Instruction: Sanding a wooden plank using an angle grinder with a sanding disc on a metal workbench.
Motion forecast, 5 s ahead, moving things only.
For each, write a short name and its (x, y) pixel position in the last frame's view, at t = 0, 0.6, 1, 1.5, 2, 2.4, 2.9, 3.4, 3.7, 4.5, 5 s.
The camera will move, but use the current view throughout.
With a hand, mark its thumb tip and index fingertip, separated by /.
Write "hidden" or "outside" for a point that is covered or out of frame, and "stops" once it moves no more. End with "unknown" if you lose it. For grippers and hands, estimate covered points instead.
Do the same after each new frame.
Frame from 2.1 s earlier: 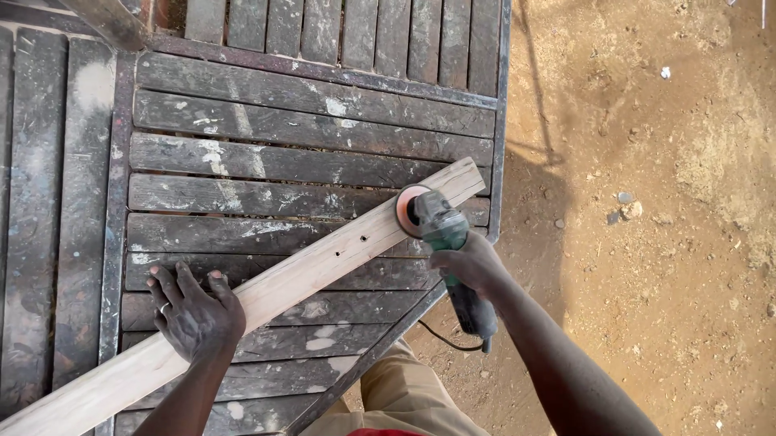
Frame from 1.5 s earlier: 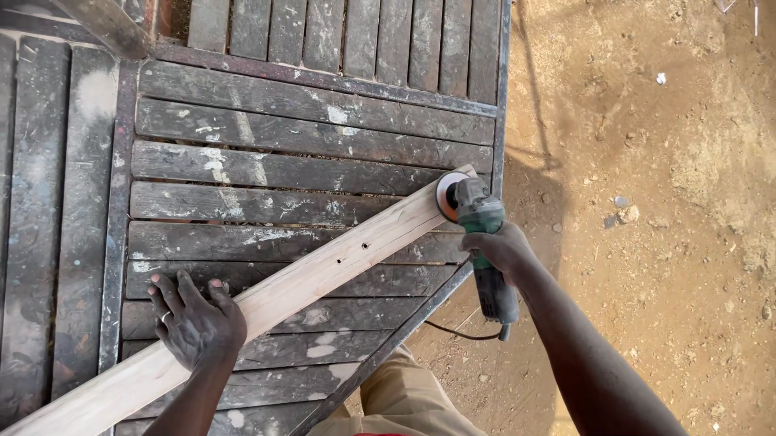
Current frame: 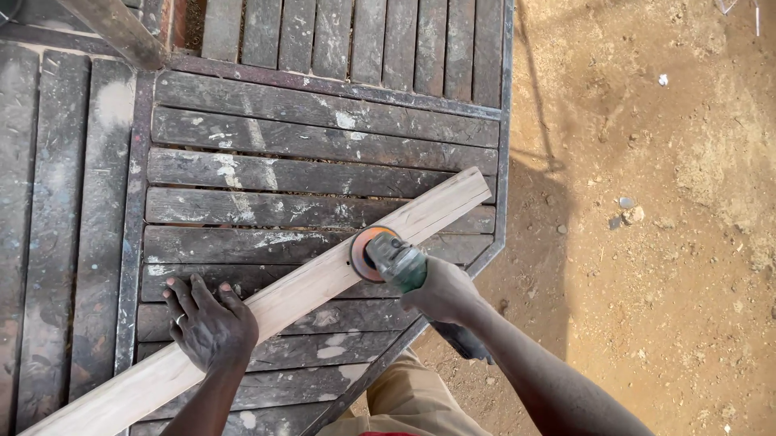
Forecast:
long pale wooden plank: (269, 310) (270, 311) (271, 307) (273, 306) (276, 305) (274, 308) (197, 347) (158, 338) (156, 370) (120, 404) (113, 408)
green angle grinder with sanding disc: (415, 282) (474, 246) (500, 227) (497, 249) (517, 239) (533, 304) (507, 362) (518, 376) (520, 368) (469, 325) (512, 322)
left hand: (221, 286)/(192, 277) (220, 288)/(188, 277) (220, 286)/(190, 275) (220, 286)/(190, 274) (223, 288)/(195, 275) (227, 282)/(190, 278) (290, 323)/(272, 265) (267, 300)/(250, 251) (270, 327)/(273, 291) (244, 365)/(243, 329) (246, 367)/(244, 329)
right hand: (404, 306)/(415, 283) (454, 262)/(461, 251) (478, 230)/(485, 226) (476, 255)/(485, 250) (497, 236)/(503, 231) (514, 298)/(521, 297) (486, 363)/(492, 353) (496, 375)/(504, 365) (500, 368)/(493, 360) (445, 349)/(470, 312) (485, 337)/(508, 311)

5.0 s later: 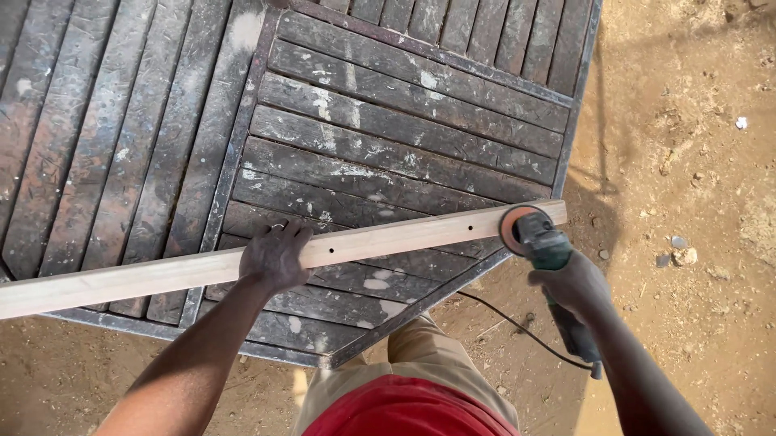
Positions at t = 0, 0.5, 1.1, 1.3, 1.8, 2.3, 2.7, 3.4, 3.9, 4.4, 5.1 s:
long pale wooden plank: (200, 270) (221, 267) (230, 268) (229, 267) (229, 267) (228, 267) (225, 266) (224, 265) (226, 264) (227, 263) (211, 266)
green angle grinder with sanding disc: (554, 274) (436, 283) (577, 250) (599, 246) (564, 244) (619, 258) (504, 271) (490, 288) (524, 278) (548, 257) (522, 277)
right hand: (527, 281)/(551, 267) (429, 310)/(446, 280) (554, 261)/(573, 251) (574, 249)/(594, 244) (547, 256)/(559, 249) (594, 259)/(603, 258) (488, 289)/(503, 272) (467, 297)/(476, 295) (501, 277)/(509, 276) (525, 254)/(535, 253) (495, 271)/(505, 272)

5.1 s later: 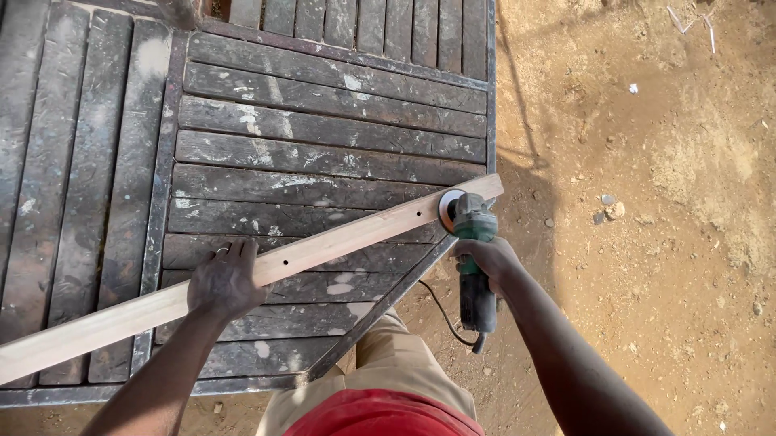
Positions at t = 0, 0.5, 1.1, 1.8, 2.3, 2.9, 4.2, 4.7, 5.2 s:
long pale wooden plank: (158, 308) (149, 309) (151, 310) (136, 318) (105, 328) (80, 336) (97, 326) (44, 352) (20, 357)
green angle grinder with sanding disc: (475, 252) (439, 268) (372, 286) (324, 325) (188, 370) (223, 346) (295, 345) (210, 351) outside
left hand: (266, 292)/(254, 258) (166, 332)/(116, 274) (154, 330)/(116, 304) (140, 347)/(114, 301) (0, 392)/outside (4, 387)/outside (4, 384)/outside outside outside
right hand: (450, 251)/(460, 251) (413, 266)/(426, 260) (346, 292)/(358, 287) (298, 337)/(311, 326) (159, 396)/(175, 376) (194, 365)/(210, 350) (266, 353)/(286, 345) (182, 397)/(221, 351) outside/(12, 371)

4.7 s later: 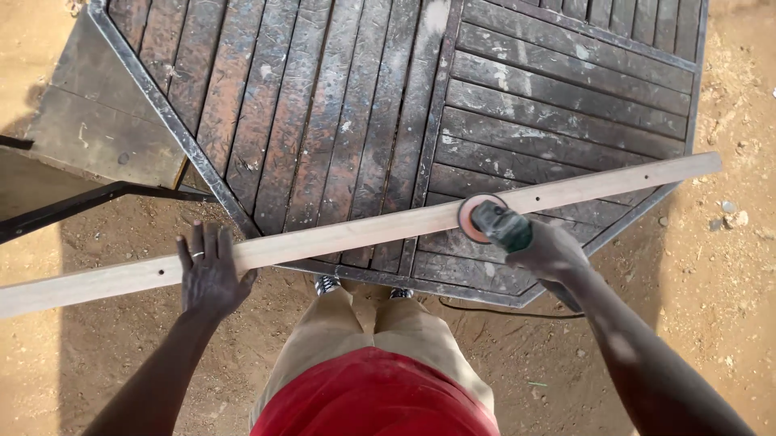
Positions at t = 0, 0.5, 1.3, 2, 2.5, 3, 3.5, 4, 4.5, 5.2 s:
long pale wooden plank: (358, 234) (353, 233) (331, 236) (307, 237) (310, 235) (268, 243) (200, 260) (197, 262) (48, 299) outside
green angle grinder with sanding disc: (519, 242) (390, 235) (348, 253) (323, 244) (441, 214) (282, 255) (238, 265) (322, 239) (102, 289) outside
left hand: (256, 272)/(226, 231) (248, 236)/(175, 237) (175, 265)/(127, 278) (172, 262)/(165, 264) (84, 281)/(5, 318) (39, 286)/outside outside outside outside outside
right hand: (503, 271)/(516, 246) (400, 257)/(394, 231) (362, 271)/(360, 246) (334, 271)/(333, 246) (453, 244)/(449, 223) (294, 279)/(293, 252) (243, 294)/(256, 265) (330, 278)/(340, 253) (109, 330)/(126, 287) outside

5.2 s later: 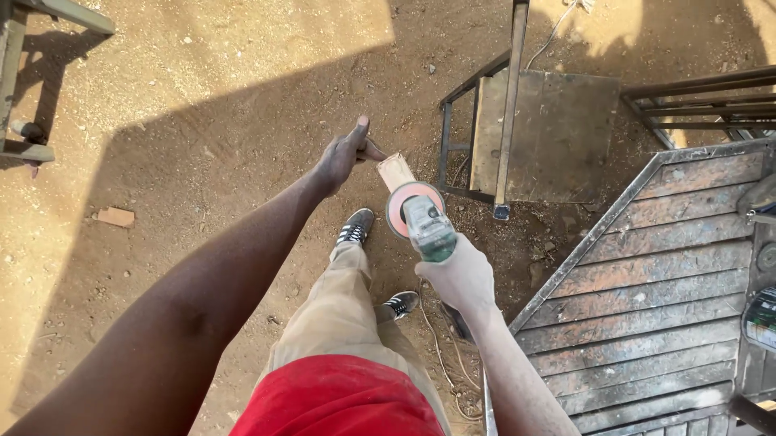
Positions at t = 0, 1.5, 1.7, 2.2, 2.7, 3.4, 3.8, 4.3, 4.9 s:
long pale wooden plank: (399, 177) (392, 165) (428, 230) (431, 220) (473, 297) (493, 330) (506, 354) (447, 264) (473, 304)
green angle grinder with sanding disc: (436, 245) (430, 231) (470, 312) (409, 234) (455, 316) (518, 413) (457, 297) (494, 342) (530, 400)
left hand: (364, 117)/(386, 159) (341, 104)/(383, 158) (343, 106)/(384, 157) (347, 106)/(383, 156) (362, 114)/(382, 160) (394, 152)/(379, 158) stops
right hand: (423, 270)/(439, 252) (411, 252)/(422, 255) (447, 338)/(454, 337) (395, 258)/(415, 236) (436, 337)/(454, 325) (495, 431)/(510, 418) (435, 320)/(457, 301) (470, 368)/(484, 352) (512, 431)/(515, 426)

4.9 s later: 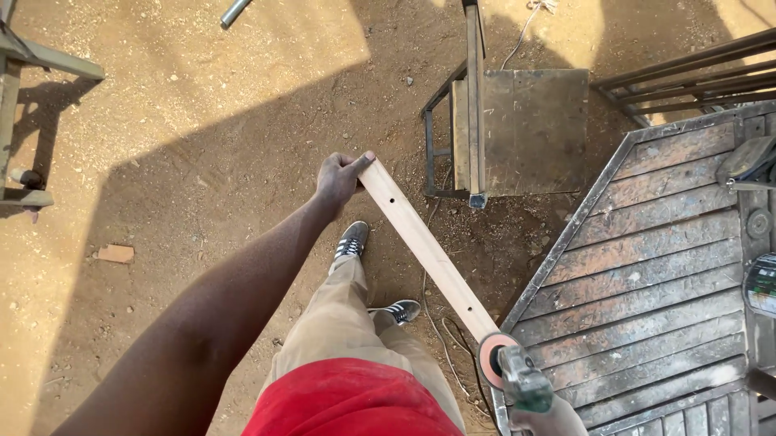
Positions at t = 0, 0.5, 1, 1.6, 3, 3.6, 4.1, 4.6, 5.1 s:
long pale wooden plank: (461, 297) (500, 354) (522, 380) (531, 400) (526, 395) (541, 415) (532, 398) (554, 423) (547, 415)
green angle grinder with sanding disc: (529, 390) (439, 307) outside outside outside (527, 417) outside (522, 393) (506, 360)
left hand: (370, 154)/(356, 164) (366, 154)/(353, 166) (411, 229)/(405, 199) (430, 264)/(421, 217) (450, 309)/(464, 277) (453, 310)/(466, 278) (450, 311)/(461, 274) (422, 283)/(442, 239) (403, 259)/(421, 215)
right hand: (513, 422)/(518, 418) (429, 332)/(445, 318) outside outside outside outside/(523, 420) outside (498, 413)/(510, 400) (485, 380)/(487, 369)

